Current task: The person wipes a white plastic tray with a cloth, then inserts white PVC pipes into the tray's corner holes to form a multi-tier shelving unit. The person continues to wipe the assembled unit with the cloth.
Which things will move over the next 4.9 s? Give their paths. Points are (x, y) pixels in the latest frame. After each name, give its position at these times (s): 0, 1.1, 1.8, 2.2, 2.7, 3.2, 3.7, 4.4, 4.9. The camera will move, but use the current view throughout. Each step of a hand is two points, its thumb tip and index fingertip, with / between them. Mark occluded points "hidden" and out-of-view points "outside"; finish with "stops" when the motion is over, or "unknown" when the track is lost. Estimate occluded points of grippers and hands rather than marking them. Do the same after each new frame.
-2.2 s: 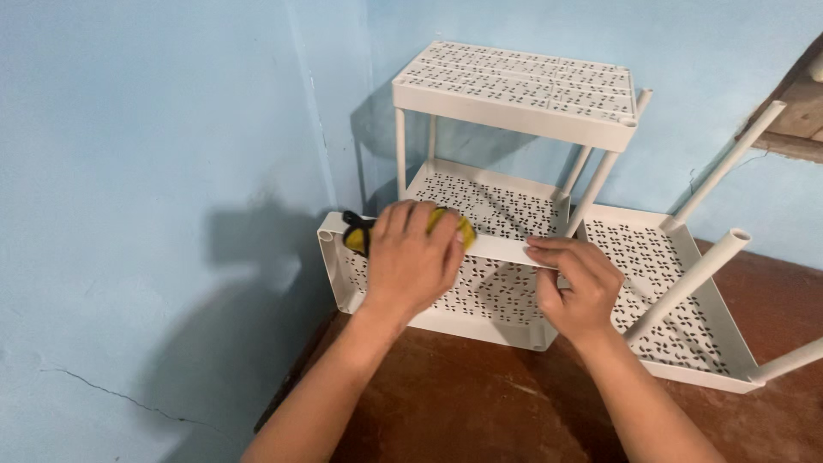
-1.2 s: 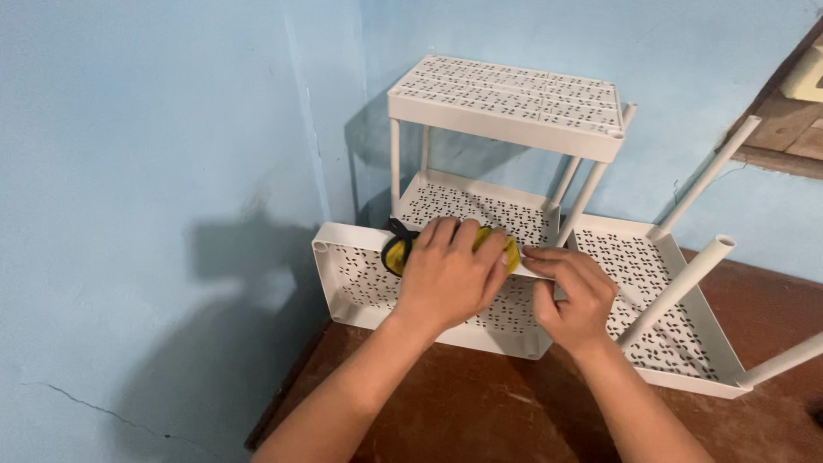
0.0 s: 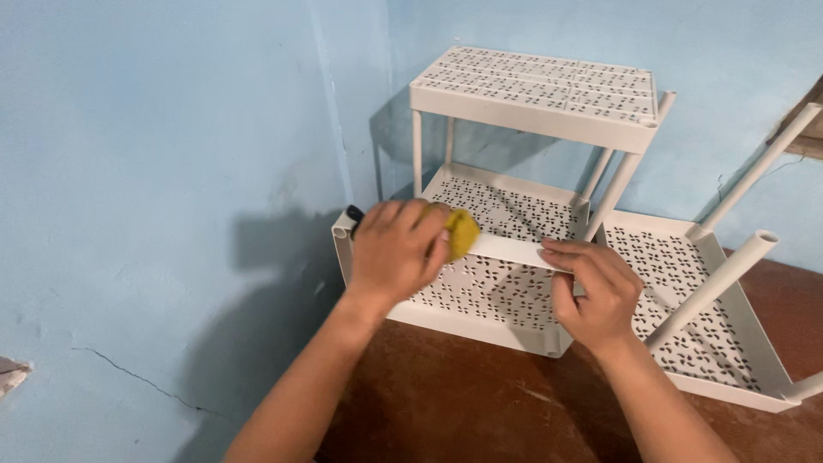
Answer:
yellow and black cloth: (426, 231) (382, 220) (419, 230) (439, 234) (396, 223) (493, 248) (379, 217) (449, 236) (455, 237)
left hand: (443, 228)/(445, 212) (387, 212)/(387, 200) (428, 234)/(430, 207) (458, 239)/(455, 215) (401, 228)/(402, 201) (514, 262)/(512, 228) (382, 218)/(382, 195) (457, 245)/(454, 217) (468, 239)/(463, 215)
right hand: (566, 265)/(551, 257) (567, 266)/(563, 266) stops

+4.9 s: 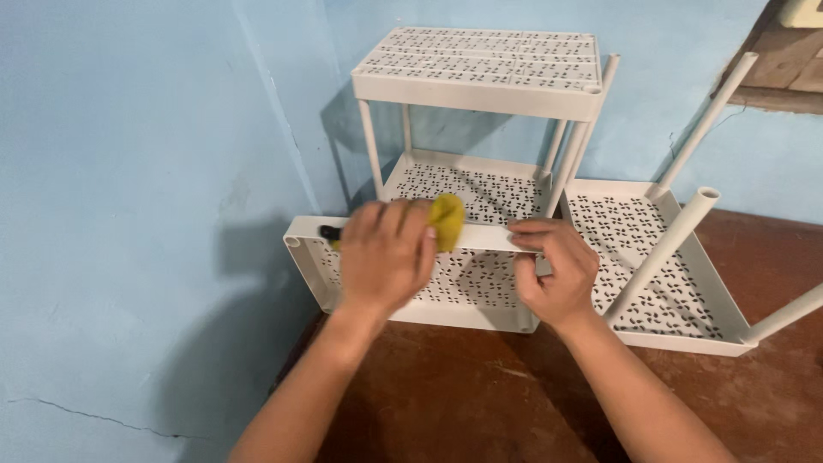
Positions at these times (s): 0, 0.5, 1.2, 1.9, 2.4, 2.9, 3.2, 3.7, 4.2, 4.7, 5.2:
yellow and black cloth: (417, 226) (383, 217) (494, 232) (468, 223) (437, 225) (541, 242) (498, 234) (462, 236) (446, 236) (508, 239) (444, 233)
white perforated tray without pipes: (419, 274) (425, 271) (418, 272) (411, 266) (420, 268) (401, 268) (411, 269) (417, 276) stops
left hand: (430, 227)/(423, 203) (390, 216)/(385, 200) (504, 245)/(500, 213) (497, 228)/(481, 212) (446, 230)/(444, 211) (556, 256)/(560, 223) (501, 247)/(502, 216) (477, 241)/(475, 217) (450, 243)/(447, 219) (526, 249)/(522, 220) (451, 234)/(445, 210)
right hand: (531, 248)/(523, 245) (547, 251)/(542, 240) (547, 246)/(546, 240) (540, 244)/(565, 219) (547, 255)/(543, 236) (525, 311)/(555, 258) (531, 305)/(543, 268) (546, 286)/(559, 248) (548, 287)/(561, 254) stops

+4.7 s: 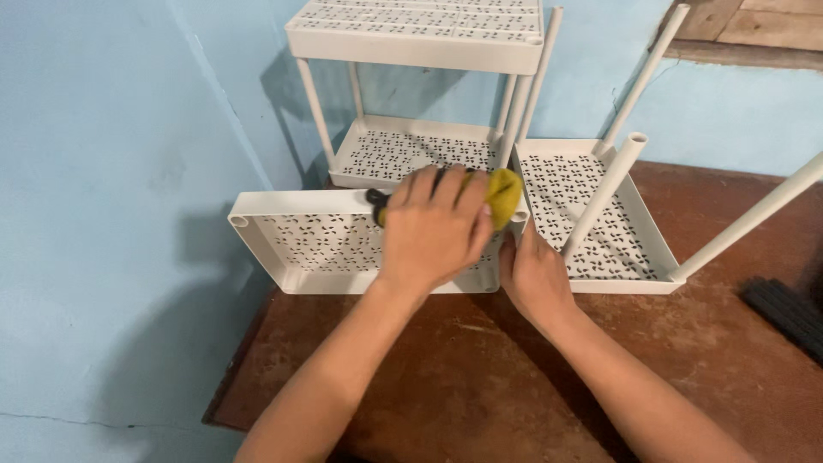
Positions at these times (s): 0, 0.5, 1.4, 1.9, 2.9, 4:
yellow and black cloth: (465, 197) (401, 195) (370, 201) (353, 211) (342, 206) (280, 209)
white perforated tray without pipes: (381, 243) (381, 243) (394, 244) (397, 249) (394, 247) (382, 251)
left hand: (484, 206)/(479, 177) (408, 196)/(400, 171) (377, 204)/(370, 176) (369, 214)/(356, 183) (360, 209)/(349, 178) (285, 213)/(275, 189)
right hand: (509, 244)/(520, 216) (509, 241)/(519, 215) (512, 237)/(524, 219) (517, 218)/(509, 195) (401, 225)/(395, 205) (409, 225)/(394, 212)

